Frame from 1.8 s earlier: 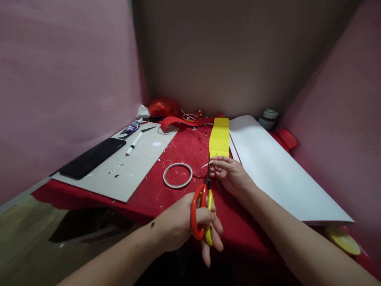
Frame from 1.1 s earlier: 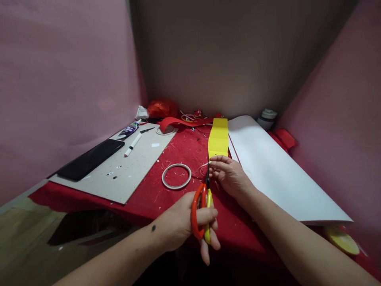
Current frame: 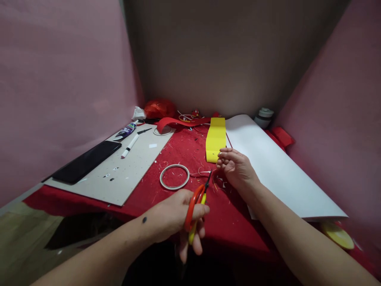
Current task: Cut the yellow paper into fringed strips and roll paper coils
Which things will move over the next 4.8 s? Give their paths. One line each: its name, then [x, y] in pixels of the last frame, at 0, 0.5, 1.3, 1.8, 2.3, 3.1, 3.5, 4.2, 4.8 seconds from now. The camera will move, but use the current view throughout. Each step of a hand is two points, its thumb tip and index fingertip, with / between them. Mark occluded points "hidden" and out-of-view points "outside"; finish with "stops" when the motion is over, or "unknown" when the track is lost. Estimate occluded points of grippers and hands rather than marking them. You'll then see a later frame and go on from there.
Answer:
red and yellow scissors: [198, 203] [198, 206] [180, 202] stops
thin white tape roll: [174, 176] [174, 176] [152, 160] [143, 142] [140, 150] stops
tiny yellow paper piece: hidden hidden hidden hidden [193, 159] [212, 153] stops
left hand: [212, 211]/[205, 231] [199, 210]/[188, 212] [162, 166]/[161, 168] [154, 149]/[153, 149] [172, 150]/[171, 151] [213, 158]/[213, 156] [211, 158]/[211, 156] stops
right hand: [221, 156]/[223, 151] [221, 155]/[224, 151] [192, 180]/[194, 176] [164, 191]/[166, 187] [197, 163]/[198, 156] [216, 155]/[215, 151] [213, 155]/[213, 156] stops

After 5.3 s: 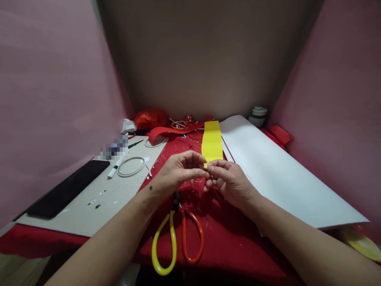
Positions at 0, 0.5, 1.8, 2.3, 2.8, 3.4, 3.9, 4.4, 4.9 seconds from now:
red and yellow scissors: [178, 225] [178, 225] [178, 225] [178, 225] [178, 225] [171, 196] [162, 167] stops
tiny yellow paper piece: [205, 165] [207, 167] [186, 171] hidden hidden [117, 183] stops
round yellow disc: [362, 244] [362, 244] [362, 244] [362, 244] [362, 244] [362, 244] [357, 239] outside outside
round red disc: hidden hidden hidden hidden hidden hidden hidden [373, 251] [343, 240]
left hand: [208, 172]/[206, 165] [209, 170]/[205, 169] [183, 172]/[182, 172] [117, 186]/[119, 187] [158, 210]/[155, 206] [170, 205]/[167, 206] [190, 171]/[187, 173] [284, 218]/[285, 219] [377, 263]/[377, 251]
right hand: [208, 167]/[208, 169] [207, 170]/[206, 171] [209, 171]/[207, 166] [209, 175]/[205, 173] [213, 195]/[198, 194] outside [361, 241]/[363, 224] outside outside

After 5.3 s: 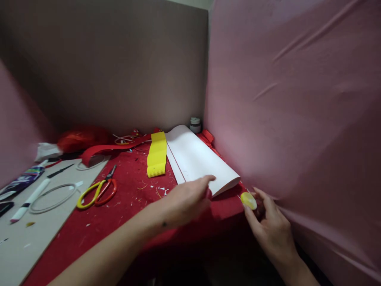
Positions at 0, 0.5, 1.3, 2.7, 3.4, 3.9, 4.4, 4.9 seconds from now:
round yellow disc: [249, 201] [230, 193] [233, 196] stops
round red disc: [208, 193] [159, 180] [143, 166] [139, 170] [144, 168] stops
left hand: [209, 198]/[216, 180] [157, 172]/[165, 166] [135, 160]/[137, 165] [136, 171]/[137, 170] [143, 171]/[145, 169] [143, 173]/[147, 169] [144, 171]/[145, 169] [141, 173]/[144, 169]
right hand: [249, 204]/[254, 189] [227, 194]/[228, 191] [144, 166]/[144, 170] [147, 174]/[142, 169] [144, 169]/[145, 169] [147, 170]/[146, 170] [144, 171]/[145, 171] [148, 170]/[147, 171]

